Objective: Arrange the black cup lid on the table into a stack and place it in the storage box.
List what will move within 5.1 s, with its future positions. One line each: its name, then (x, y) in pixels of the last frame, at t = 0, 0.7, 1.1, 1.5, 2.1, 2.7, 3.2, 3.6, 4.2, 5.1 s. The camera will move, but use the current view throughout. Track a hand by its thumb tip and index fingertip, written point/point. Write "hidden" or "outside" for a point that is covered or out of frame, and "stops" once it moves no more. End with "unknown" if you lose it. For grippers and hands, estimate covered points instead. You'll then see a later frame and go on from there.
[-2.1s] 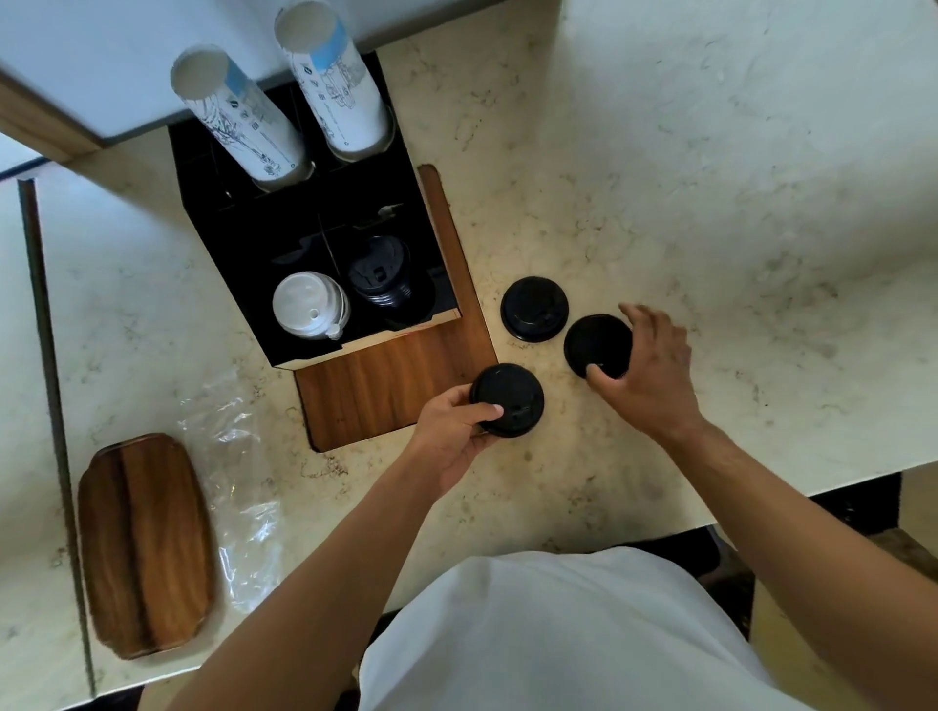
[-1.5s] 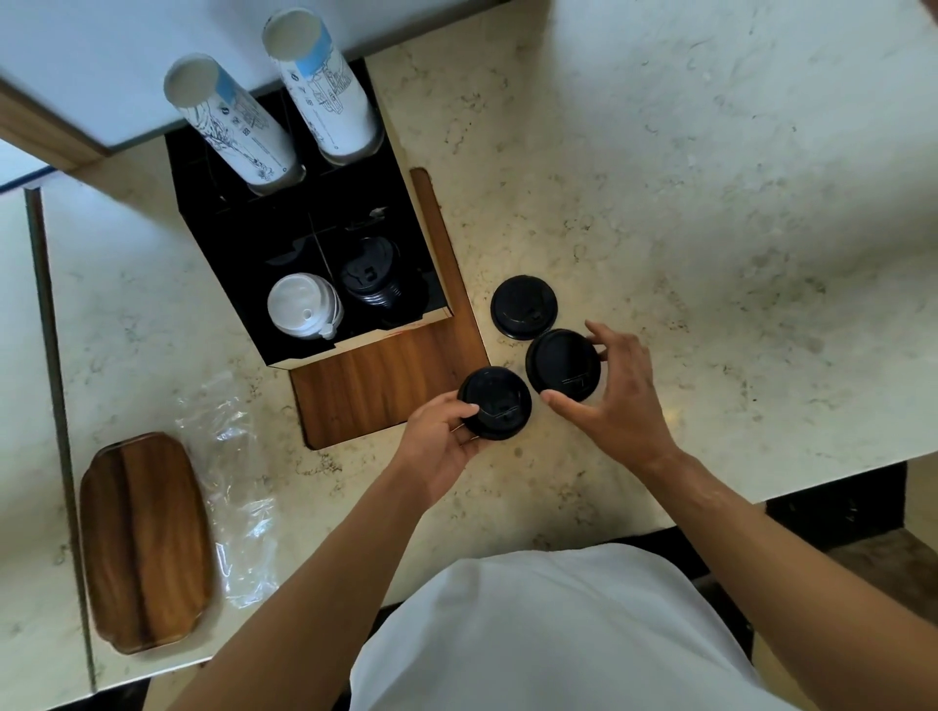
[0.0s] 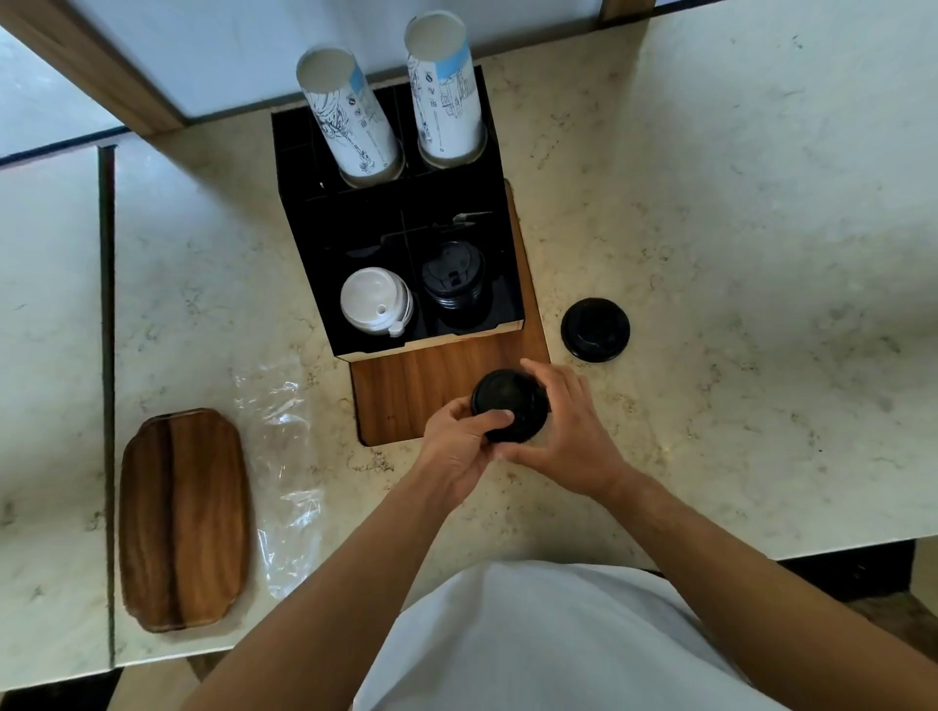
black cup lid: (509, 403) (497, 394) (480, 403) hidden hidden hidden hidden hidden hidden hidden
black cup lid: (595, 328) (584, 333) (519, 380) (472, 432) (451, 472) (444, 463) (455, 428) (460, 375) (455, 261) (449, 266)
left hand: (513, 418)/(497, 402) (478, 393)/(483, 387) (467, 404)/(480, 401) (438, 434)/(462, 426) (432, 458)/(448, 450) (424, 462)/(439, 449) (425, 427)/(433, 417) (427, 386)/(434, 372) (418, 259)/(420, 260) (416, 267)/(422, 268)
right hand: (499, 442)/(523, 366) (572, 363)/(605, 303) (511, 417)/(540, 343) (467, 476)/(479, 382) (444, 521)/(449, 419) (472, 437)/(467, 428) (476, 421)/(479, 402) (482, 369)/(489, 354) (484, 251)/(497, 248) (469, 246)/(485, 249)

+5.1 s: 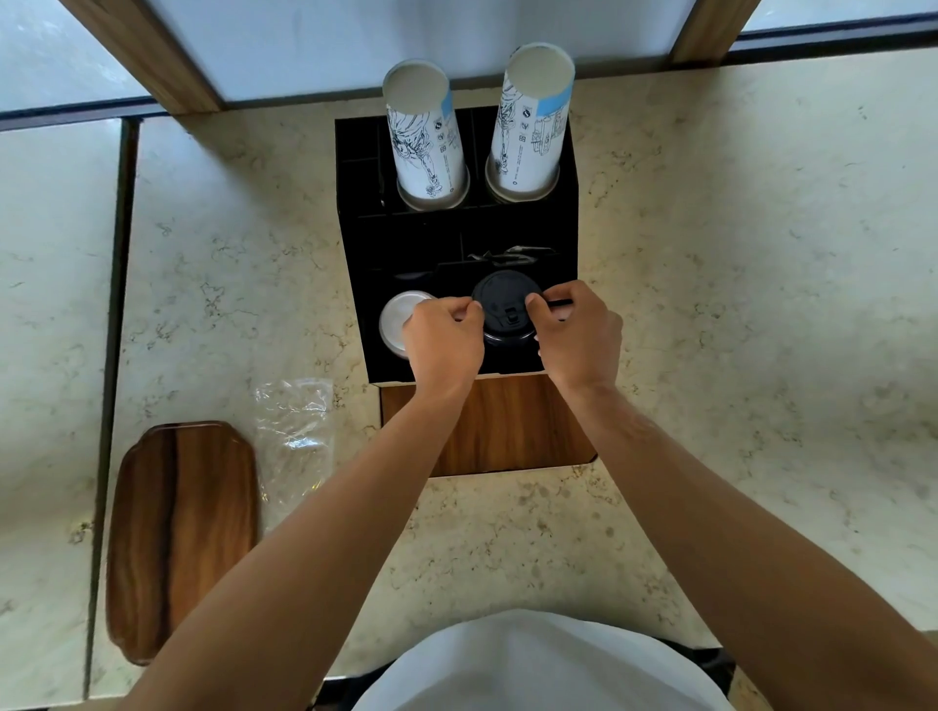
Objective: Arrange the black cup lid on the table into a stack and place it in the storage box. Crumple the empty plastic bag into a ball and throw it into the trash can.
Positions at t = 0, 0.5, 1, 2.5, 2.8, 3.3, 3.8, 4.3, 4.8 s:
clear plastic bag: (295, 443) (295, 443) (295, 443) (368, 468) (395, 463) (454, 458) (474, 471) (481, 480) (494, 437)
left hand: (471, 301)/(476, 301) (472, 299)/(475, 301) (441, 309)/(445, 307) (290, 550)/(283, 528) (327, 526)/(331, 525) (390, 531)/(397, 530) (449, 548)/(451, 537) (460, 577)/(460, 566) (439, 593)/(465, 562)
right hand: (536, 288)/(547, 291) (537, 289)/(546, 290) (561, 313)/(567, 299) (335, 522)/(350, 523) (361, 521)/(374, 523) (441, 553)/(456, 520) (523, 546)/(514, 543) (545, 566)/(533, 566) (552, 565)/(528, 567)

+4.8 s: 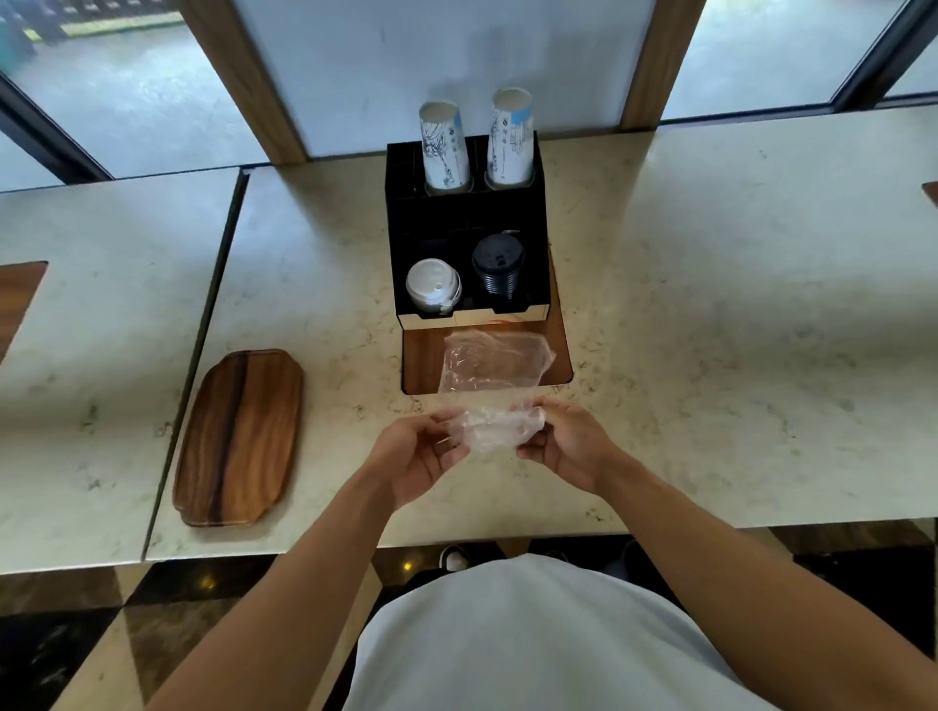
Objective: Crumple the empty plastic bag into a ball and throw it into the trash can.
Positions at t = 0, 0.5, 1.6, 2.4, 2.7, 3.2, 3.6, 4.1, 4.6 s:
clear plastic bag: (494, 396) (469, 403) (477, 433) (493, 394) (486, 427) (490, 447) (482, 440) (476, 437) (484, 455)
left hand: (441, 442)/(461, 419) (466, 426)/(462, 416) (452, 447)/(463, 425) (464, 427)/(463, 405) (437, 385)/(456, 416) (476, 420)/(485, 438) (470, 443)/(471, 439) (464, 446)/(478, 428) (457, 412)/(478, 443)
right hand: (529, 424)/(508, 415) (492, 434)/(497, 441) (501, 429)/(485, 409) (508, 395)/(509, 394) (501, 414)/(495, 411) (489, 436)/(491, 422) (486, 429)/(489, 422) (490, 437)/(476, 415) (516, 449)/(479, 444)

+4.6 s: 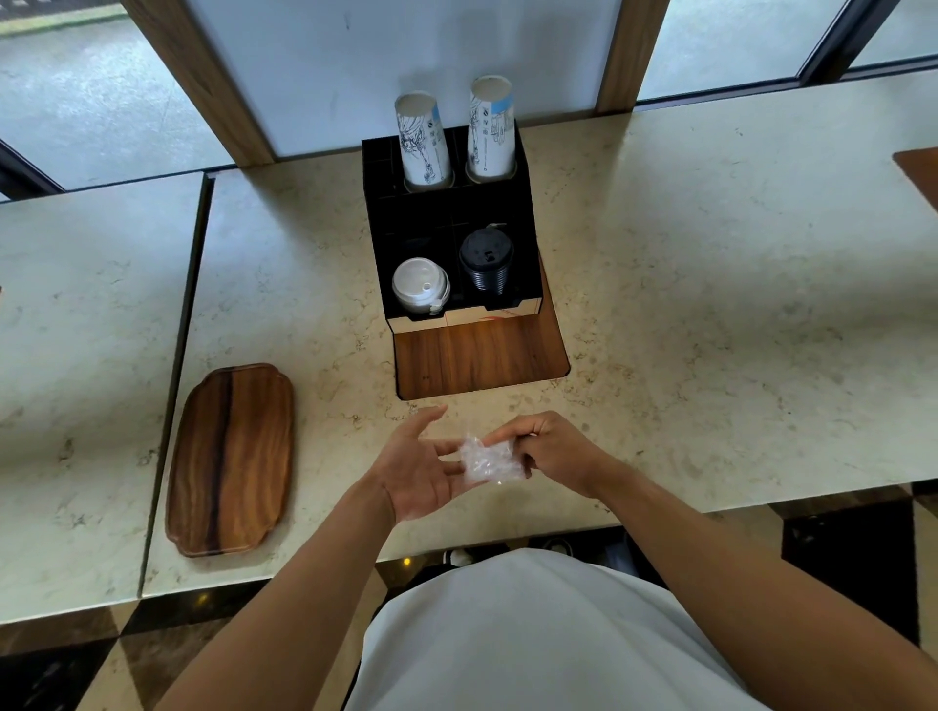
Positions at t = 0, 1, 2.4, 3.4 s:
clear plastic bag: (491, 459) (518, 452) (698, 604) (677, 575)
left hand: (460, 417)/(482, 445) (520, 459)/(511, 435) (703, 618)/(680, 582) (669, 582)/(656, 556)
right hand: (522, 449)/(485, 447) (535, 457)/(531, 452) (709, 623)/(710, 615) (685, 590)/(682, 589)

